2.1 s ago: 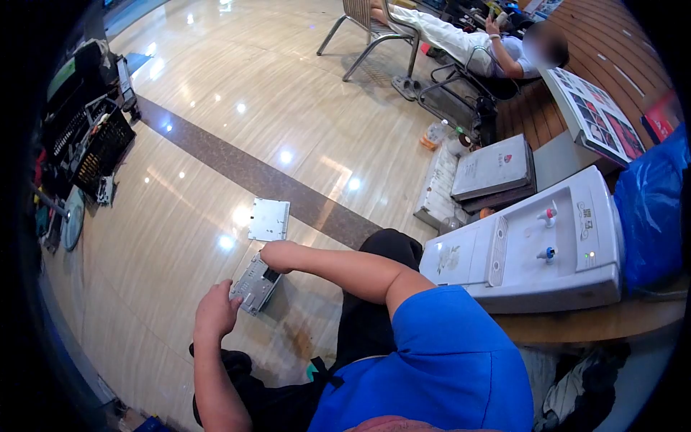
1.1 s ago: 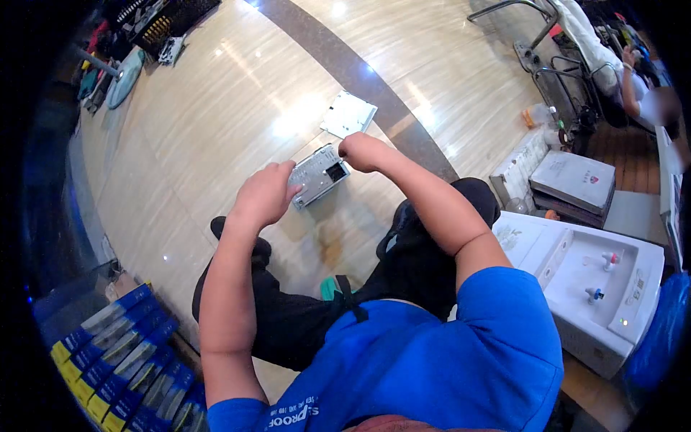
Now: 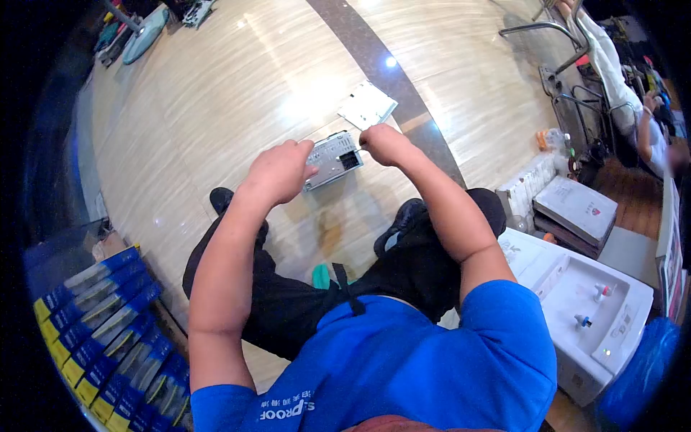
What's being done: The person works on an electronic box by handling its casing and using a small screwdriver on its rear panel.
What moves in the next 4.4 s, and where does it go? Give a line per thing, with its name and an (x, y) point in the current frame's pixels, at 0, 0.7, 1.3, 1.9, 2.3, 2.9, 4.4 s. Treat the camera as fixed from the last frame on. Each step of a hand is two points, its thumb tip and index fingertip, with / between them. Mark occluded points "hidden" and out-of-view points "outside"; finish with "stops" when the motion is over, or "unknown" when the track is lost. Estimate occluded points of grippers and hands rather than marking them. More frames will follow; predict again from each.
left hand: (313, 168)/(305, 153) (313, 169)/(304, 154) (307, 178)/(300, 167) stops

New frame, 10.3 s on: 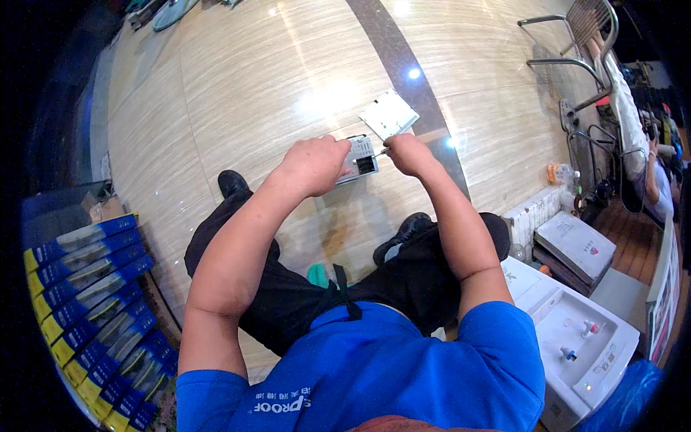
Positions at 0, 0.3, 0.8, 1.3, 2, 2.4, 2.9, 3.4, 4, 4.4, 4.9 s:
small screwdriver: (383, 152) (383, 153) (385, 154) (411, 166) (402, 157) (401, 137) (399, 135) (397, 129) (393, 130) (394, 121) (363, 92)
right hand: (388, 152)/(391, 152) (389, 153)/(393, 153) (387, 154)/(393, 152) (417, 174)/(418, 180) (399, 161)/(401, 162) (397, 143)/(399, 143) (394, 139)/(397, 138) (394, 134)/(395, 133) (392, 135)/(394, 135) (389, 126)/(392, 127) (343, 104)/(344, 107)

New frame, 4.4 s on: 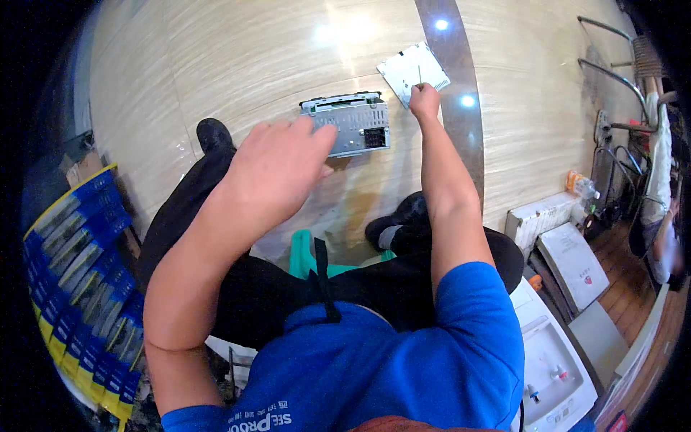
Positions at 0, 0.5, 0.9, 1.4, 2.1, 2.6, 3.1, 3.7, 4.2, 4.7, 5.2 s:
small screwdriver: (420, 83) (400, 65) (385, 147) (431, 160) (419, 104) (392, 119) (392, 118) (395, 115) (394, 115) stops
left hand: (314, 172)/(324, 133) (317, 115)/(320, 77) (330, 137)/(318, 134) (385, 130)/(379, 157) (376, 100)/(382, 100) (346, 109)/(352, 96) (336, 118)/(338, 102) (344, 129)/(342, 106) (347, 134)/(345, 110) (356, 142)/(352, 114) (355, 143)/(351, 117)
right hand: (412, 88)/(416, 89) (357, 81)/(358, 83) (337, 151)/(339, 144) (391, 155)/(397, 147) (403, 117)/(408, 116) (389, 126)/(395, 127) stops

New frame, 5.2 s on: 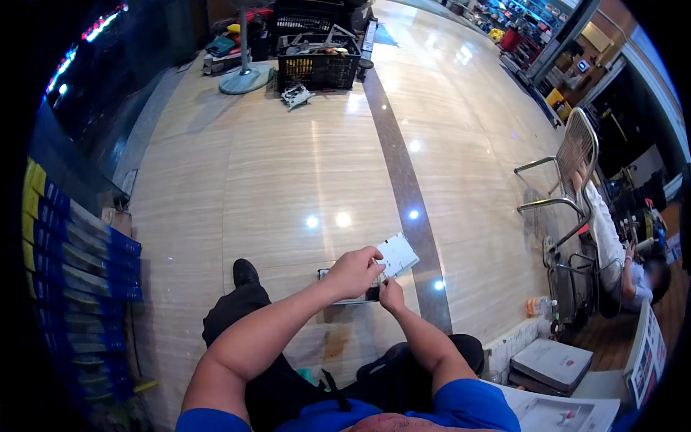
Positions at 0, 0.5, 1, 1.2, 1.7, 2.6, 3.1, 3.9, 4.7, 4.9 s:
small screwdriver: (384, 281) (385, 281) (381, 286) (381, 285) (382, 283) (383, 283) (386, 282) (400, 284) (388, 283) (387, 283)
left hand: (382, 265)/(378, 259) (383, 267)/(380, 261) (384, 266)/(380, 260) (386, 267)/(383, 259) (386, 266)/(383, 259) (381, 266)/(381, 260) (389, 262)/(386, 256) (365, 293)/(362, 280) (366, 284)/(363, 271) (365, 284)/(362, 271)
right hand: (380, 282)/(384, 284) (380, 282)/(385, 286) (379, 283)/(384, 289) (379, 283)/(383, 290) (382, 284)/(385, 285) (382, 282)/(383, 286) (384, 281)/(388, 286) (406, 287)/(404, 284) (396, 287)/(394, 287) (396, 287)/(392, 287)

